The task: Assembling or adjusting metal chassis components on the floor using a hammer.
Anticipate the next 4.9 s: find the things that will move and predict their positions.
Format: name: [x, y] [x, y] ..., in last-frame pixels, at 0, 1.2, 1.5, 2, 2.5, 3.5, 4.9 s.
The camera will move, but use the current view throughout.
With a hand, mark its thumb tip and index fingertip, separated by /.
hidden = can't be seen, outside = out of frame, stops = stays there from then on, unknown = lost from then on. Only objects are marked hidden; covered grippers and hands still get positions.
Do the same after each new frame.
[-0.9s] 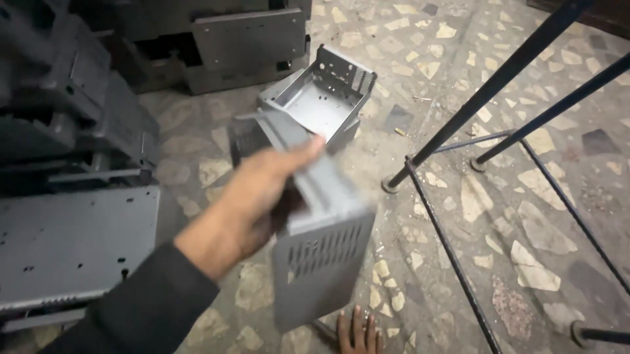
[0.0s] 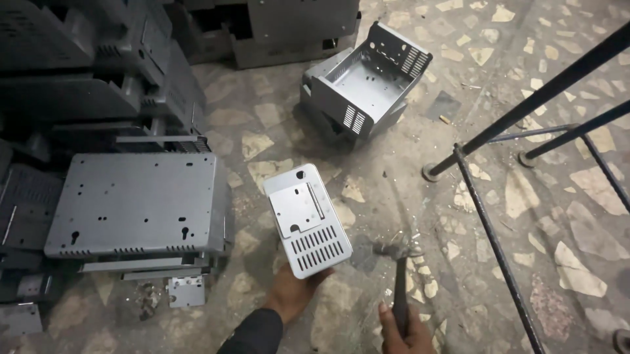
gray vented metal chassis: [307, 220] [314, 216] [312, 216] [314, 215] [311, 212] [310, 211] [310, 202]
dark-handled hammer: [401, 282] [433, 258] [389, 266] [405, 276] [430, 278] [439, 244] [329, 115]
left hand: [325, 271]/[326, 259] [304, 213]/[303, 213] [306, 212]/[303, 214] [304, 210]/[301, 213] [305, 209]/[300, 211] [303, 207]/[298, 209] [302, 201]/[302, 210]
right hand: [382, 311]/[393, 315] [402, 272]/[407, 286] [383, 280]/[388, 292] [378, 282]/[384, 297] [400, 275]/[400, 292] [406, 255]/[411, 269] [345, 130]/[352, 116]

